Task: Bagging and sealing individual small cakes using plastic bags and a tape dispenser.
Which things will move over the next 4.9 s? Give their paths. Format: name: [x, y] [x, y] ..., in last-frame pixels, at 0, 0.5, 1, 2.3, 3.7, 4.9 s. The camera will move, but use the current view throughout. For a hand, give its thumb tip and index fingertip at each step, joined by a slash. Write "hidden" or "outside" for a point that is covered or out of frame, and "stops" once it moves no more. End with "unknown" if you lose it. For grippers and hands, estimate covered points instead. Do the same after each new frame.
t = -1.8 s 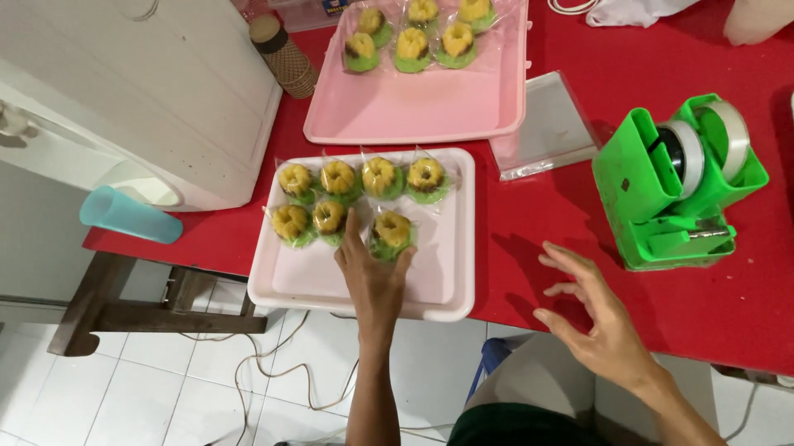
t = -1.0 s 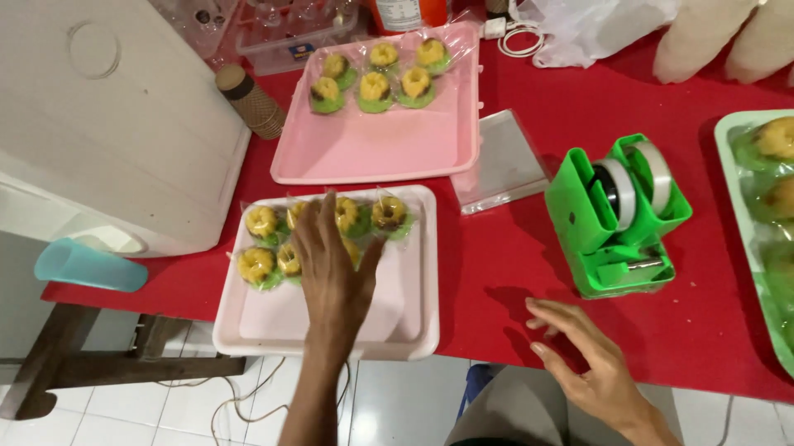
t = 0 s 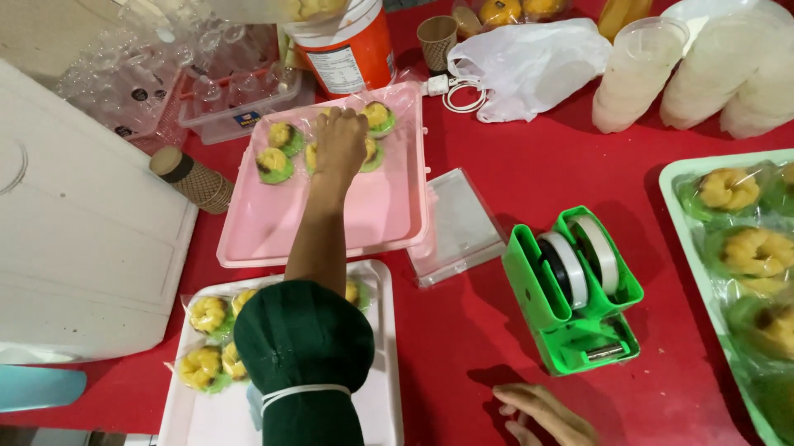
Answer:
yellow and green cake in clear bag: [371, 154] [382, 181] [502, 441] outside outside outside
left hand: [346, 135]/[358, 131] [352, 163]/[359, 166] [468, 436]/[470, 441] [517, 404]/[528, 423] [509, 410]/[520, 426] [513, 412]/[526, 422]
right hand: [509, 423]/[494, 393] [519, 424]/[503, 395] [547, 416]/[487, 369] [593, 424]/[559, 403] [618, 434]/[571, 422] [628, 429]/[611, 432]

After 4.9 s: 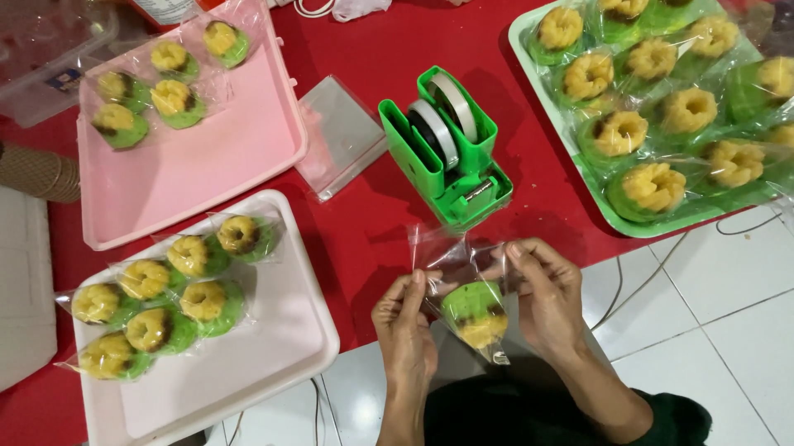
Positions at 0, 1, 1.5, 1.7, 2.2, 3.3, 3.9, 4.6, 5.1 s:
yellow and green cake in clear bag: [475, 313] [492, 314] [505, 317] [507, 323] [518, 315] [497, 297] [509, 297] [506, 285] [493, 270]
left hand: [419, 274]/[433, 278] [440, 274]/[445, 268] [469, 261]/[471, 254] [493, 265]/[479, 261] [479, 274]/[497, 289] [517, 315]/[486, 282] [486, 272]/[478, 282] [491, 269]/[483, 277] [488, 281]/[461, 267]
right hand: [510, 249]/[498, 257] [532, 244]/[515, 260] [541, 246]/[523, 264] [542, 251]/[520, 271] [553, 247]/[536, 265] [514, 266]/[512, 257] [522, 254]/[524, 252] [515, 266]/[535, 229] [513, 268]/[521, 236]

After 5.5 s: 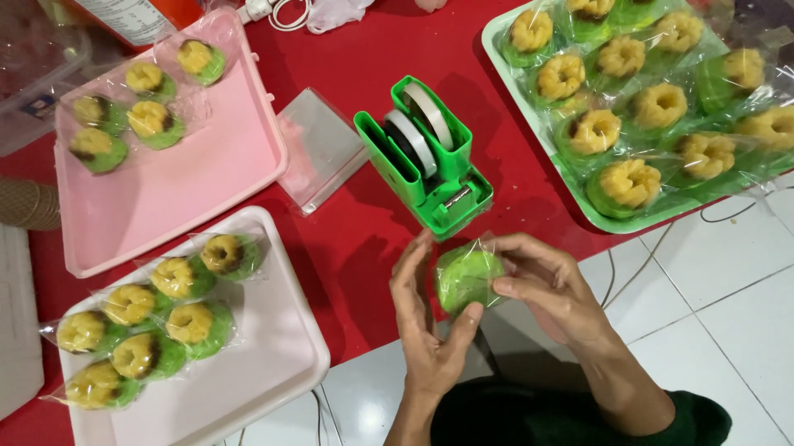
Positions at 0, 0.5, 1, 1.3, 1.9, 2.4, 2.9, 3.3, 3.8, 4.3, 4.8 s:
yellow and green cake in clear bag: [469, 279] [452, 280] [409, 277] [397, 270] [395, 272] [402, 273] [414, 272] [424, 280] [426, 273] [414, 270] [422, 273]
left hand: [473, 302]/[421, 247] [456, 308]/[422, 251] [409, 298]/[379, 259] [397, 290]/[365, 254] [394, 288]/[366, 253] [400, 289]/[373, 253] [415, 286]/[387, 249] [432, 292]/[402, 254] [436, 285]/[407, 249] [424, 283]/[395, 250] [429, 288]/[400, 253]
right hand: [494, 285]/[480, 251] [479, 297]/[477, 261] [473, 256]/[468, 217] [444, 179]/[441, 195] [481, 226]/[476, 239] [481, 214]/[485, 226] [511, 296]/[518, 301] [473, 335]/[496, 342] [460, 346]/[483, 346] [471, 364]/[492, 378] [455, 345]/[476, 342]

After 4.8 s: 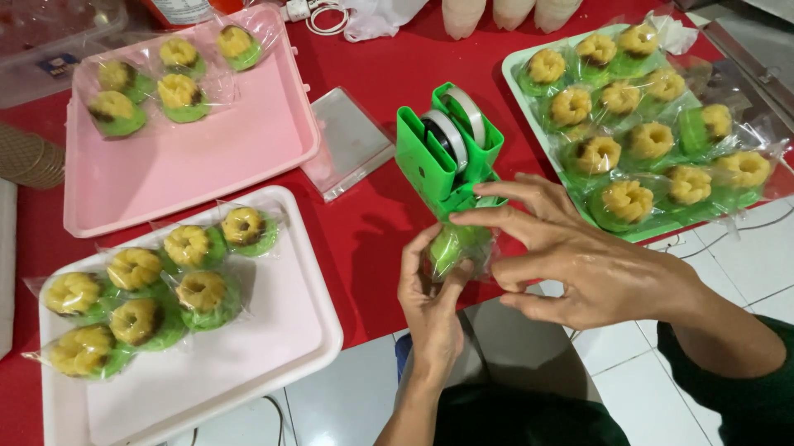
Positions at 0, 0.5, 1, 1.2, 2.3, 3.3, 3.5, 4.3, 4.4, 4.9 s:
yellow and green cake in clear bag: [460, 249] [460, 252] [464, 254] [468, 255] [468, 263] [465, 268] [407, 283] [283, 302] [288, 300] [275, 271]
left hand: [467, 262]/[440, 229] [471, 263]/[443, 230] [473, 268]/[447, 232] [480, 272]/[452, 231] [496, 278]/[469, 243] [489, 281]/[441, 230] [408, 302]/[387, 257] [301, 329]/[246, 271] [296, 325]/[255, 271] [304, 284]/[232, 247]
right hand: [500, 306]/[518, 306] [489, 266]/[504, 259] [492, 259]/[518, 242] [501, 259]/[520, 244] [534, 228]/[535, 220] [515, 272]/[511, 250] [483, 282]/[475, 258] [451, 290]/[441, 273] stops

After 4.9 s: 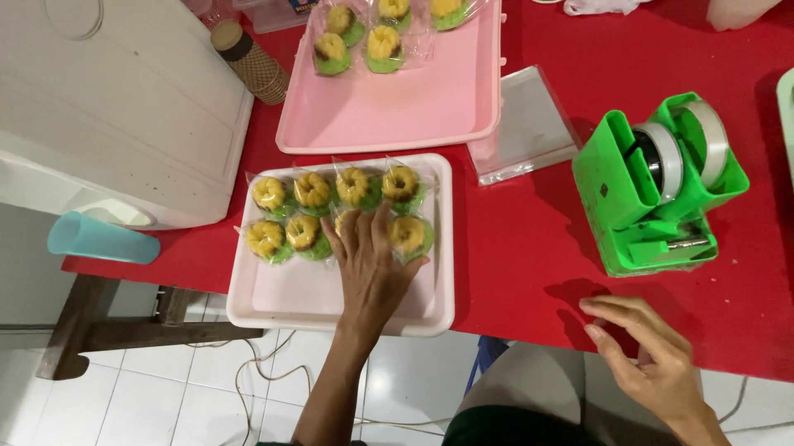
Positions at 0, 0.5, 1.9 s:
left hand: [433, 259]/[386, 205] [392, 271]/[418, 232] [408, 104]/[393, 60]

